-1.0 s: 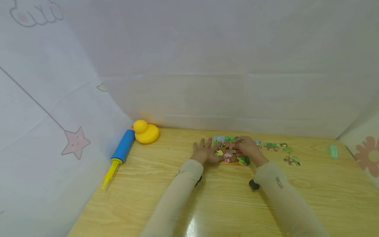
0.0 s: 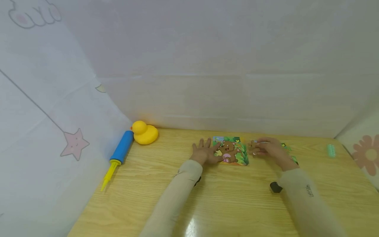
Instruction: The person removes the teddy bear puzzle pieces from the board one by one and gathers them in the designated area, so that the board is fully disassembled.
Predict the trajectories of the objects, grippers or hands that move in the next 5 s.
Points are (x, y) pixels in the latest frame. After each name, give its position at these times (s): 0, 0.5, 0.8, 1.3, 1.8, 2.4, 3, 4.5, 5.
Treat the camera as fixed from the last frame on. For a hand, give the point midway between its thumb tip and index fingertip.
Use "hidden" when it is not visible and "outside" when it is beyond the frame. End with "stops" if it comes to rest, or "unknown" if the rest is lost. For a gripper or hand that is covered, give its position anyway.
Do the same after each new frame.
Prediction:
brown bear torso puzzle piece: (253, 149) (264, 151) (270, 153) (274, 156) (275, 158) stops
right hand: (252, 143) (266, 146) (271, 148) (273, 152) (274, 153) (277, 150) (256, 142) (219, 145) (219, 145)

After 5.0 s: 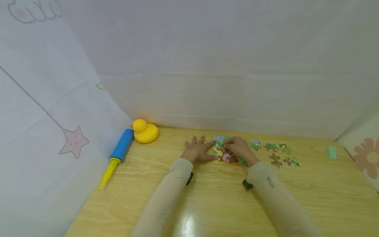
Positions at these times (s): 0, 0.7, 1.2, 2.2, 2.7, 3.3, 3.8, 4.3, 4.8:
bear paw puzzle piece with yellow-green edge: (220, 149) (221, 149) (225, 148) (244, 150) (255, 153) (259, 156) stops
right hand: (219, 145) (220, 144) (226, 143) (245, 146) (255, 149) (260, 152) (263, 147) (246, 146) (236, 146)

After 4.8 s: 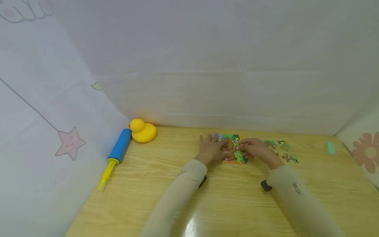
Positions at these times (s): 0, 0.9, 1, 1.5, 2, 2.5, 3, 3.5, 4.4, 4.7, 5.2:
green leafy corner puzzle piece: (240, 157) (240, 156) (241, 157) (241, 155) (257, 154) (274, 158) (290, 165) (299, 171) stops
right hand: (235, 144) (233, 148) (233, 149) (235, 147) (252, 147) (270, 150) (286, 158) (296, 164) (303, 163) (303, 162) (270, 147)

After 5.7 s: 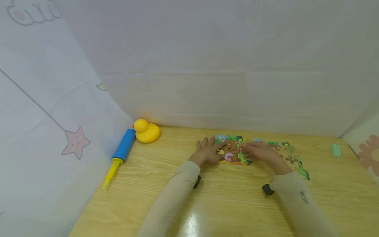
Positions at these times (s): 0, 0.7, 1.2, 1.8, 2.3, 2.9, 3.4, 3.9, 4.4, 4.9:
pink and brown bear belly puzzle piece: (231, 157) (231, 157) (231, 156) (233, 155) (257, 154) (277, 166) (281, 170) stops
right hand: (238, 145) (232, 146) (229, 148) (233, 148) (255, 148) (276, 159) (281, 164) (283, 162) stops

